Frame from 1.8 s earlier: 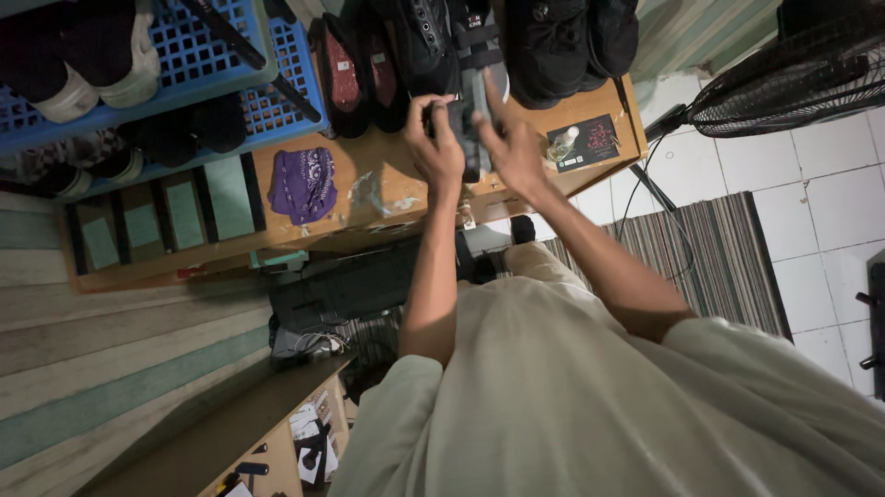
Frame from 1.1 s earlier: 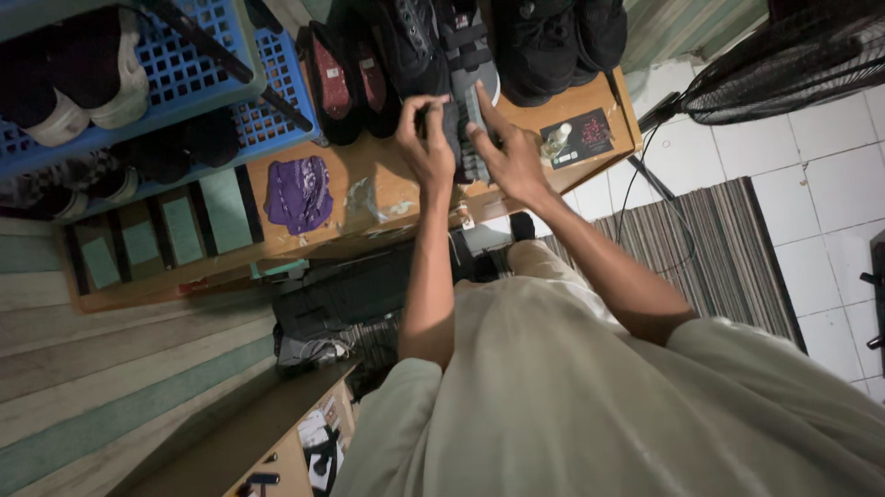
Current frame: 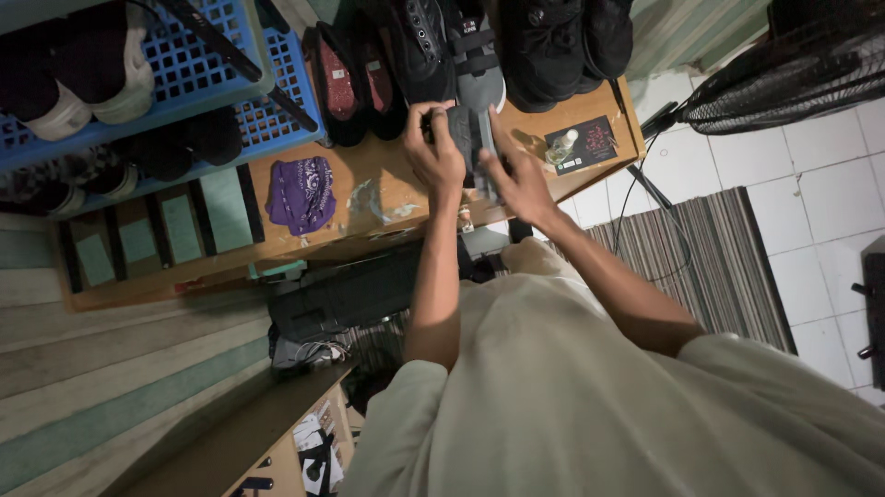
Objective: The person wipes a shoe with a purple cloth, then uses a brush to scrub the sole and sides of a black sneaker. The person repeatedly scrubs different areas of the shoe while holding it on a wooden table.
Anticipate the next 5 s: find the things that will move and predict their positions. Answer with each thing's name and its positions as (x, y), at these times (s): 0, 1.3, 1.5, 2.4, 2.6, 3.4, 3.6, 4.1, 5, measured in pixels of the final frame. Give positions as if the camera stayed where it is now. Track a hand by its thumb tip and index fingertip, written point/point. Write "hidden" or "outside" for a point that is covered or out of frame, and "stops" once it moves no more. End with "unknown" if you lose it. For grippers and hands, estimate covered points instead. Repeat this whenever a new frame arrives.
grey scrub brush: (485, 145) (491, 145) (488, 168) (489, 171) (489, 162) (487, 132) (483, 148) (478, 120) (487, 127)
left hand: (438, 110)/(444, 108) (438, 113)/(443, 111) (441, 110)/(447, 110) (454, 120)/(460, 117) (448, 121)/(454, 117) (445, 112)/(446, 108) (436, 120)/(439, 114) (440, 117)/(445, 111) (436, 115)/(441, 107)
right hand: (484, 152)/(494, 100) (487, 142)/(498, 99) (490, 173)/(502, 132) (486, 177)/(500, 133) (483, 166)/(499, 120) (484, 142)/(500, 95) (481, 156)/(495, 111) (478, 134)/(493, 83) (484, 130)/(495, 87)

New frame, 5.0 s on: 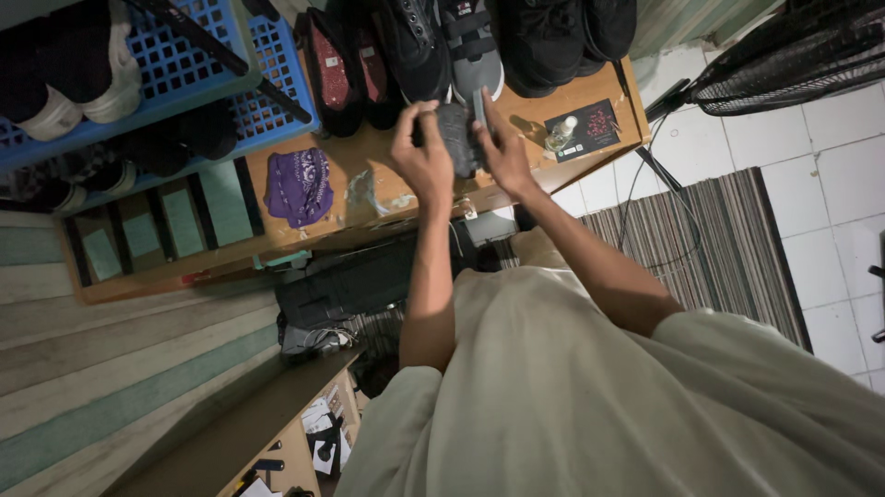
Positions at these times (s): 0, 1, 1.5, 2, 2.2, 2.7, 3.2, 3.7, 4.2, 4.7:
grey scrub brush: (478, 121) (482, 86) (476, 66) (475, 58) (485, 72) (472, 61) (471, 66) (463, 70) (469, 74) (479, 95)
left hand: (423, 112)/(429, 102) (440, 106)/(447, 98) (440, 111)/(448, 102) (439, 112)/(447, 103) (436, 111)/(444, 103) (427, 111)/(433, 104) stops
right hand: (475, 125)/(487, 80) (487, 100)/(498, 55) (481, 84)/(494, 31) (479, 73)/(495, 23) (480, 72)/(498, 25) (470, 62)/(486, 14) (472, 74)/(488, 29) (466, 82)/(488, 31) (470, 84)/(494, 34) (478, 95)/(499, 50)

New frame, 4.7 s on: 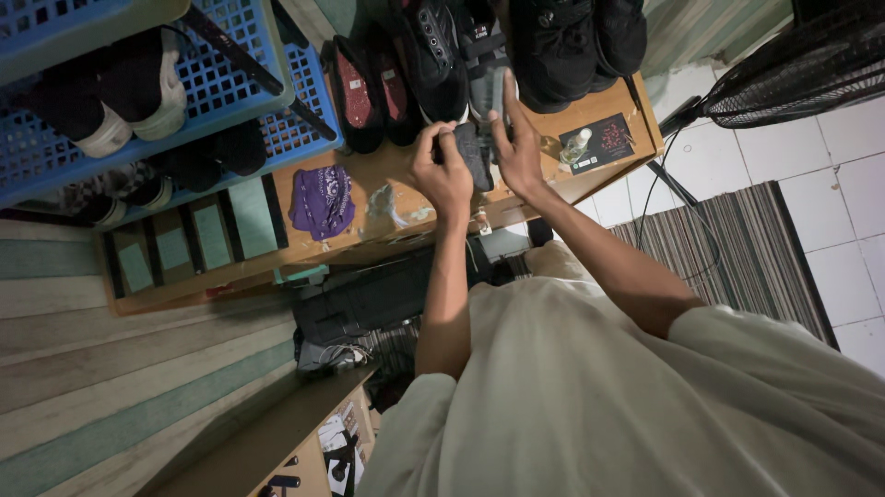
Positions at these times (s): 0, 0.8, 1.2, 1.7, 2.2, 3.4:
grey scrub brush: (494, 110) (495, 122) (498, 134) (508, 144) (504, 146) (509, 91)
right hand: (493, 111)/(513, 68) (495, 129)/(518, 84) (497, 140)/(519, 95) (503, 147)/(524, 103) (500, 144)/(520, 104) (511, 91)/(530, 49)

